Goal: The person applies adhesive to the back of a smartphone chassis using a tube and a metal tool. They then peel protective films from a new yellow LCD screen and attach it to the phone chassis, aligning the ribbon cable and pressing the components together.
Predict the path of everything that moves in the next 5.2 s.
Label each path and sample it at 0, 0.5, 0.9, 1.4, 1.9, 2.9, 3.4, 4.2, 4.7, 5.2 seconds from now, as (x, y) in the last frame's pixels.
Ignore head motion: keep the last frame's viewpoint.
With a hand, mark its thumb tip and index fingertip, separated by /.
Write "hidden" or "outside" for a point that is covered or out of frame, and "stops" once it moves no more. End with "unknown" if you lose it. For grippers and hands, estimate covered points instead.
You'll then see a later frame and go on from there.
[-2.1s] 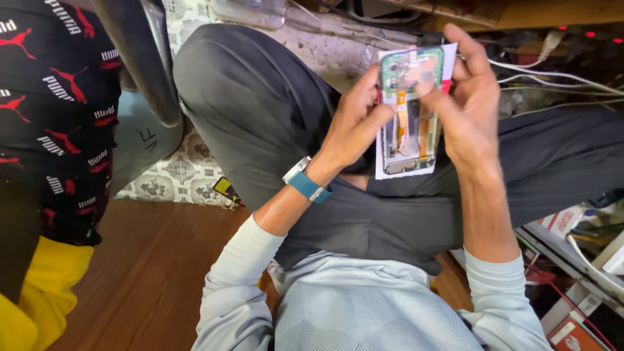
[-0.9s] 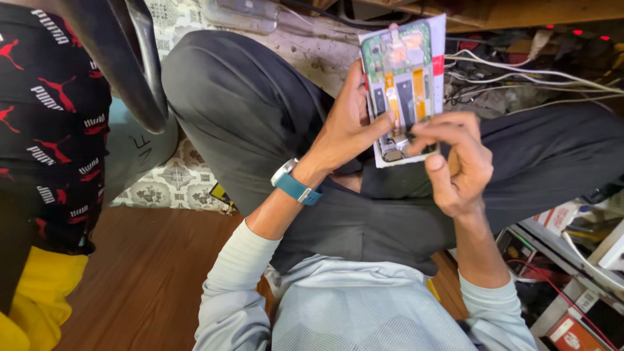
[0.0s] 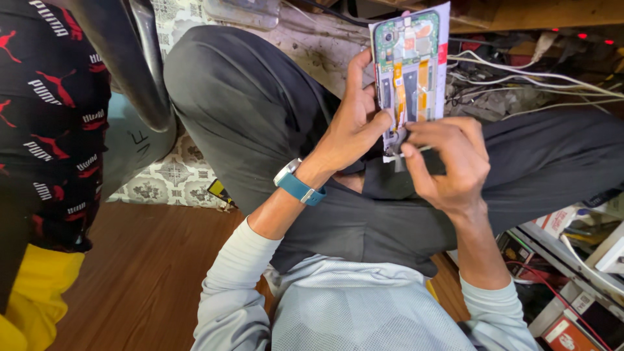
open smartphone chassis with white and red box: (408, 83) (404, 86) (403, 84) (403, 83) (399, 80) (412, 87) (414, 89) (419, 91) stops
left hand: (388, 116)/(376, 47) (390, 115)/(375, 45) (388, 116)/(371, 43) (383, 112)/(372, 43) (387, 113)/(367, 43) (389, 124)/(384, 57) (394, 130)/(391, 57) (399, 133)/(401, 60) stops
right hand: (407, 140)/(414, 137) (413, 129)/(417, 123) (408, 134)/(419, 130) (407, 135)/(420, 134) (419, 130)/(414, 115) (437, 92)/(454, 86) (421, 82)/(428, 79) (422, 89)/(422, 80) (424, 93)/(428, 79) (428, 85)/(425, 77)

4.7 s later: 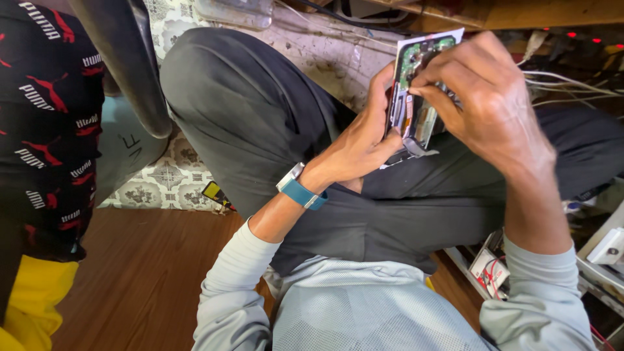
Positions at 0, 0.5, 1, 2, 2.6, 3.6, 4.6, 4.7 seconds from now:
open smartphone chassis with white and red box: (417, 95) (416, 92) (419, 99) (420, 101) (404, 75) (412, 76) (414, 83) (415, 84)
left hand: (398, 134)/(397, 62) (398, 135)/(396, 61) (399, 138)/(398, 64) (400, 141)/(403, 67) (387, 101)/(370, 45) (408, 138)/(377, 51) (406, 148)/(375, 57) (406, 148)/(375, 58)
right hand: (421, 92)/(424, 78) (424, 84)/(421, 77) (418, 94)/(424, 80) (425, 103)/(433, 86) (430, 151)/(451, 131) (413, 118)/(415, 112) (428, 128)/(421, 130) (426, 126)/(417, 125)

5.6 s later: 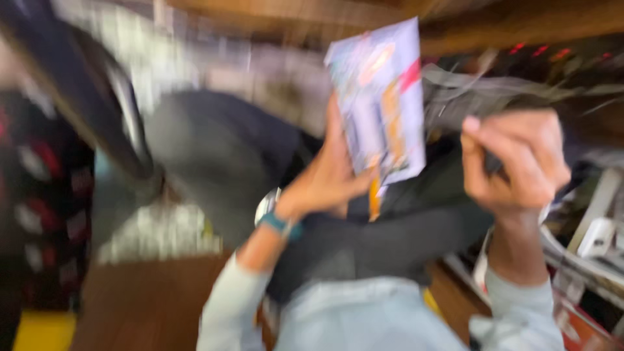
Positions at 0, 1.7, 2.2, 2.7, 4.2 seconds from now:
open smartphone chassis with white and red box: (375, 105) (383, 116) stops
metal tweezers: hidden hidden (542, 157) (460, 145) (448, 149)
left hand: (380, 168)/(340, 82) (374, 164)/(355, 86) (371, 166)/(344, 87) stops
right hand: (474, 117)/(480, 117) outside (544, 155)/(565, 142) (432, 149)/(454, 142) (425, 152)/(446, 146)

